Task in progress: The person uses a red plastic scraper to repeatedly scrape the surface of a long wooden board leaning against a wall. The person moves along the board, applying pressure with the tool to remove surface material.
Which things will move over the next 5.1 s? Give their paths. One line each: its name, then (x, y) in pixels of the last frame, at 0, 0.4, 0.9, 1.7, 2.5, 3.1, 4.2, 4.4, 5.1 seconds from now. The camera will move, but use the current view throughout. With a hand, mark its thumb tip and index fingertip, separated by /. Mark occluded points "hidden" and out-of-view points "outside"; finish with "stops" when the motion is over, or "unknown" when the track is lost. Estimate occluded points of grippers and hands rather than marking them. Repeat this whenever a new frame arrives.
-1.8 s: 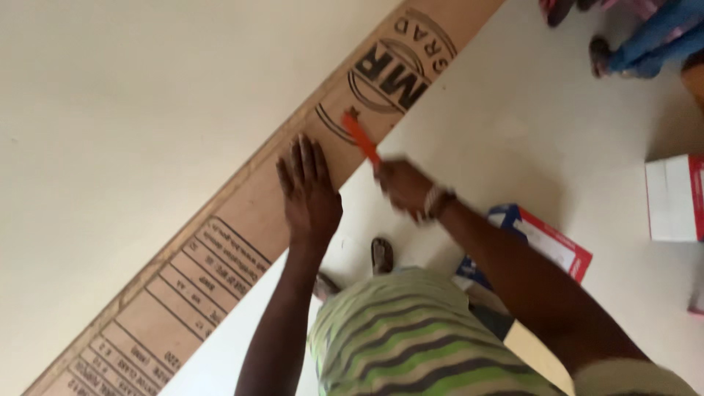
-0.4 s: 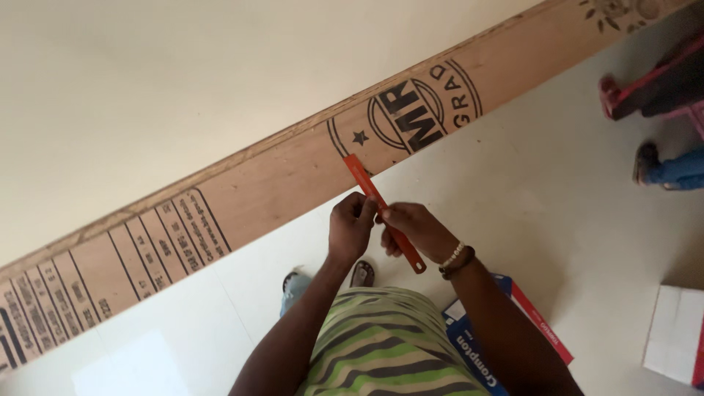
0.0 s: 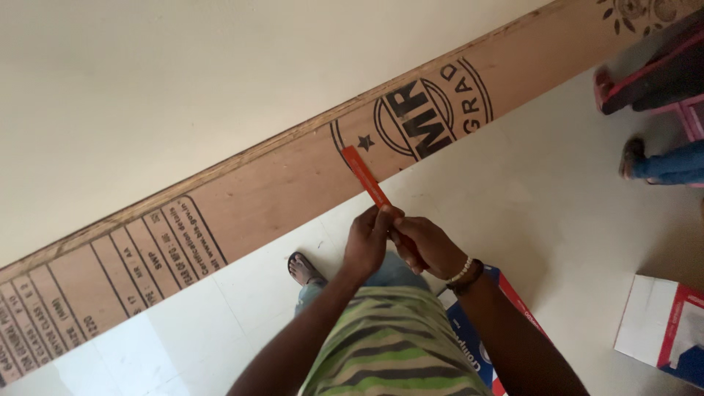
red plastic scraper: (383, 206) (383, 187) (388, 176) (396, 175) (400, 185) (391, 184) (397, 201) (390, 204) (434, 202)
left hand: (386, 205)/(398, 217) (385, 195)/(408, 202) (391, 176)/(418, 187) (400, 174)/(427, 188) (398, 187)/(427, 192) (391, 193)/(414, 203) (400, 215)/(417, 231) (399, 220)/(412, 231) (392, 164)/(383, 117)
right hand: (400, 216)/(398, 242) (402, 204)/(403, 233) (409, 188)/(411, 209) (414, 187)/(415, 204) (411, 193)/(408, 219) (402, 198)/(394, 214) (406, 232)/(401, 239) (395, 247)/(393, 250) (434, 221)/(424, 241)

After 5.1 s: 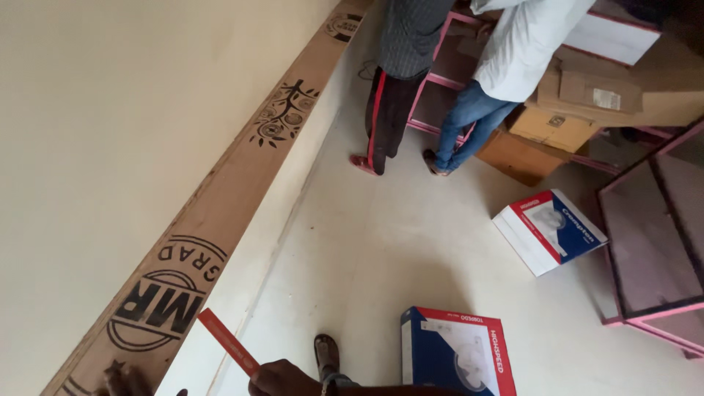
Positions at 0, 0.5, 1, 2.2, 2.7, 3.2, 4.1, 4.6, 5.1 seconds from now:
red plastic scraper: (244, 359) (243, 364) outside outside outside outside outside outside outside
left hand: (197, 362)/(152, 342) (206, 386)/(152, 372) outside outside outside outside outside outside outside
right hand: (256, 372)/(266, 393) (251, 381)/(249, 395) (214, 375)/(215, 385) outside/(117, 381) outside/(128, 378) (183, 359)/(230, 331) (170, 372)/(201, 340) (204, 355)/(228, 325) (192, 352)/(209, 320)

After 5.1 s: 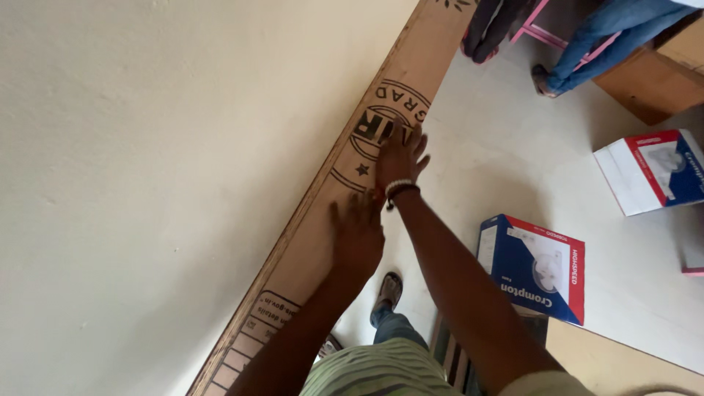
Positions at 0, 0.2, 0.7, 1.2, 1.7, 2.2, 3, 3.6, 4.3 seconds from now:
red plastic scraper: (378, 181) (380, 183) (389, 193) (389, 193) (389, 193) (389, 193) (389, 193) (389, 193) (412, 178)
left hand: (380, 229)/(375, 196) (383, 225)/(376, 194) (384, 228)/(379, 197) (363, 251)/(358, 221) (357, 246)/(355, 220) (373, 228)/(372, 199) (384, 249)/(370, 212) (384, 230)/(377, 192) (406, 196)/(389, 175)
right hand: (385, 143)/(401, 119) (383, 141)/(402, 118) (374, 137)/(389, 98) (351, 144)/(362, 117) (343, 148)/(358, 121) (367, 112)/(393, 85) (361, 128)/(383, 104) (404, 151)/(401, 145) (356, 198)/(342, 209)

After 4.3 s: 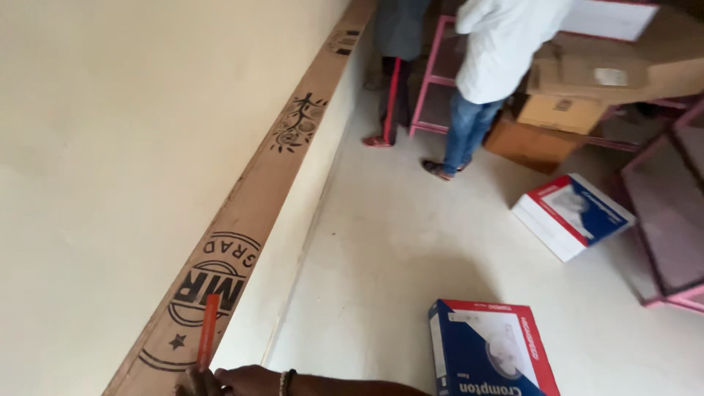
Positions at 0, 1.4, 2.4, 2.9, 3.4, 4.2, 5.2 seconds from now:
red plastic scraper: (206, 345) (44, 335) outside outside outside outside outside
left hand: (260, 354)/(240, 336) (183, 361)/(199, 354) (136, 380)/(78, 374) (130, 365)/(76, 369) (131, 362)/(80, 369) (128, 361)/(83, 372) (136, 367)/(78, 375)
right hand: (218, 371)/(210, 388) (182, 341)/(157, 341) (160, 364)/(144, 359) (165, 359)/(150, 354) (167, 360)/(146, 355) (168, 364)/(150, 354) (158, 371)/(140, 361)

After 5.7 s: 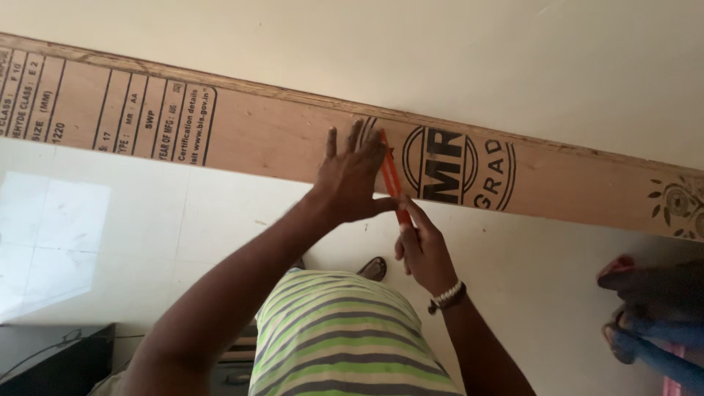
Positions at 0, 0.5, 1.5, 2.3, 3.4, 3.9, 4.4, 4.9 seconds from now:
red plastic scraper: (397, 194) (395, 190) (434, 220) (443, 229) (432, 230) (432, 221) (401, 226) (405, 208)
left hand: (404, 204)/(382, 139) (397, 212)/(382, 143) (377, 221)/(377, 168) (379, 218)/(368, 166) unknown
right hand: (404, 224)/(404, 194) (397, 232)/(399, 202) (443, 263)/(446, 232) (440, 267)/(455, 234) (429, 268)/(434, 242) (424, 257)/(433, 231) (408, 259)/(409, 236) (416, 231)/(405, 256)

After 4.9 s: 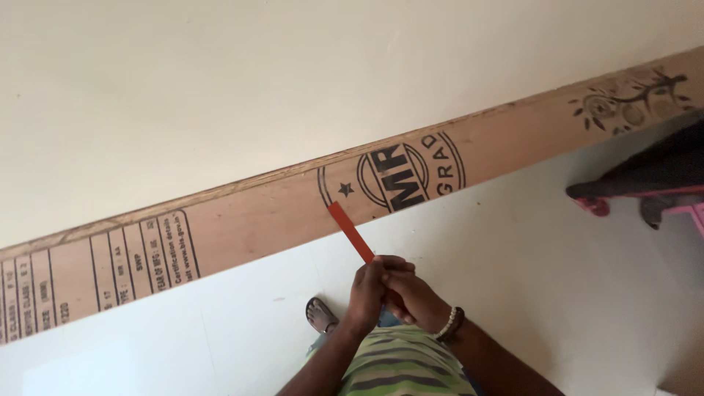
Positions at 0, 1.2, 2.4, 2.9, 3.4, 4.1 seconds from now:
red plastic scraper: (366, 254) (328, 268) (339, 265) (330, 259) (324, 258) (357, 247)
left hand: (373, 257)/(402, 266) (350, 280)/(359, 272) (341, 263)/(370, 268) (334, 262)/(365, 270) (342, 258)/(359, 263) (357, 247)/(382, 253)
right hand: (385, 269)/(385, 295) (358, 279)/(351, 292) (365, 271)/(384, 291) (362, 269)/(369, 290) (357, 260)/(365, 282) (372, 250)/(378, 265)

